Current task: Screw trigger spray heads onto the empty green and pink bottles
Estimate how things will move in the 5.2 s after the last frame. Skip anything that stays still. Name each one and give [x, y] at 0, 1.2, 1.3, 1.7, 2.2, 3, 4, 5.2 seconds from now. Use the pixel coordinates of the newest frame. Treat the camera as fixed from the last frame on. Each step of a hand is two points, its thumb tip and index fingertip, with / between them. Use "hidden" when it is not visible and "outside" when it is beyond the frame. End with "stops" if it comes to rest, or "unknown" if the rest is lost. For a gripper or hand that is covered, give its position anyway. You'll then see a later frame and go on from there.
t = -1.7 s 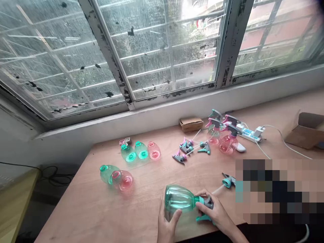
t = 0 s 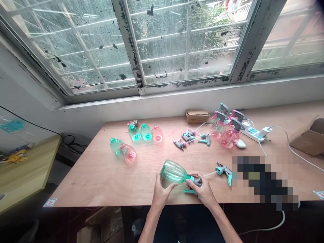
left hand: [175, 181]/[165, 167] [172, 179]/[168, 167] [172, 179]/[168, 167] [172, 178]/[167, 167] [170, 174]/[167, 166] stops

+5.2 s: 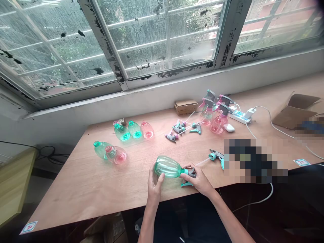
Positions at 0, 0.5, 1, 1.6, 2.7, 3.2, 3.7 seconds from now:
green plastic bottle: [168, 167] [168, 169] [168, 167] [169, 166] [167, 180] [164, 179] [167, 172]
grey and teal trigger spray head: [189, 175] [189, 176] [189, 175] [190, 175] hidden hidden [189, 168]
left hand: [163, 172]/[158, 162] [162, 172]/[156, 163] [160, 173]/[157, 165] [164, 175]/[159, 164] [154, 184]/[158, 174] [158, 171]/[160, 164] [151, 167]/[161, 161]

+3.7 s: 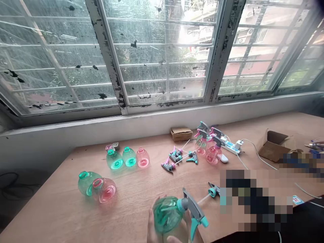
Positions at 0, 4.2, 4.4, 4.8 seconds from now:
green plastic bottle: [168, 215] [202, 158] stops
grey and teal trigger spray head: [193, 209] [208, 146] stops
left hand: [149, 208]/[161, 198] [158, 209]/[158, 199] [115, 201]/[112, 192] [92, 175]/[90, 172]

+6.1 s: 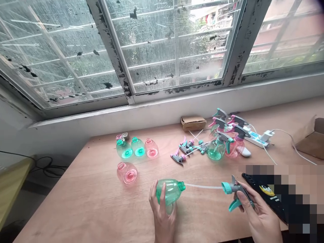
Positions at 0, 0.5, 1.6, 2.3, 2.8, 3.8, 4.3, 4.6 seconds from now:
green plastic bottle: [169, 191] [181, 192] [179, 195] [176, 197] [173, 196] [176, 195] stops
grey and teal trigger spray head: [235, 191] [206, 195] [206, 204] [202, 209] [201, 208] [201, 207] [206, 210] [205, 210]
left hand: [168, 199]/[165, 185] [176, 201]/[176, 185] [177, 207]/[166, 184] [170, 209]/[163, 188] [169, 205]/[162, 191] [169, 208]/[162, 188] [175, 207]/[166, 187] [175, 209]/[165, 187]
right hand: [239, 192]/[237, 184] [203, 193]/[203, 191] [196, 203]/[197, 201] [192, 208]/[193, 205] [191, 209]/[192, 205] [191, 206]/[192, 203] [196, 208]/[195, 205] [194, 208]/[195, 204]

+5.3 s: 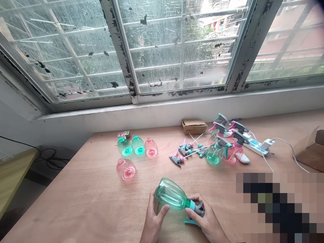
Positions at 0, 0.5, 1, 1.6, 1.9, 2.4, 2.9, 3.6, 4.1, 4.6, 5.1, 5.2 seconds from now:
green plastic bottle: [171, 194] [172, 193] [172, 193] [173, 192] [172, 193] [173, 200] [172, 200] [175, 198] [164, 199] stops
grey and teal trigger spray head: [196, 209] [197, 208] [197, 208] [198, 207] [199, 208] [199, 209] [198, 212] [201, 212] [190, 215] stops
left hand: [167, 202]/[161, 185] [166, 202]/[161, 186] [165, 202]/[161, 186] [169, 203]/[160, 189] [167, 204]/[159, 188] [170, 213]/[168, 193] [172, 211]/[164, 188] [175, 211]/[166, 190] [163, 198]/[153, 190] [160, 203]/[154, 191] [160, 202]/[152, 187] [164, 202]/[150, 187]
right hand: [187, 207]/[187, 204] [188, 206]/[188, 202] [187, 207]/[188, 203] [190, 203]/[189, 200] [189, 206]/[189, 200] [190, 205]/[190, 198] [189, 211]/[191, 203] [193, 209]/[193, 200] [179, 213]/[183, 206] stops

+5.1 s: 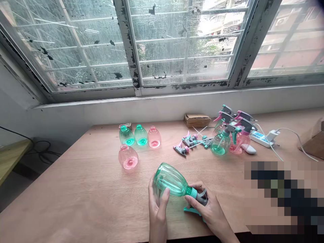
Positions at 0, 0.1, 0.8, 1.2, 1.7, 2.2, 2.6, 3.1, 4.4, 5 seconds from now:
left hand: [166, 186]/[156, 173] [170, 186]/[154, 174] [165, 184]/[156, 178] [165, 186]/[154, 175] [167, 185]/[158, 175] [169, 186]/[163, 177] [162, 189]/[157, 176] [159, 186]/[153, 176] [162, 183]/[157, 175] [170, 183]/[157, 175]

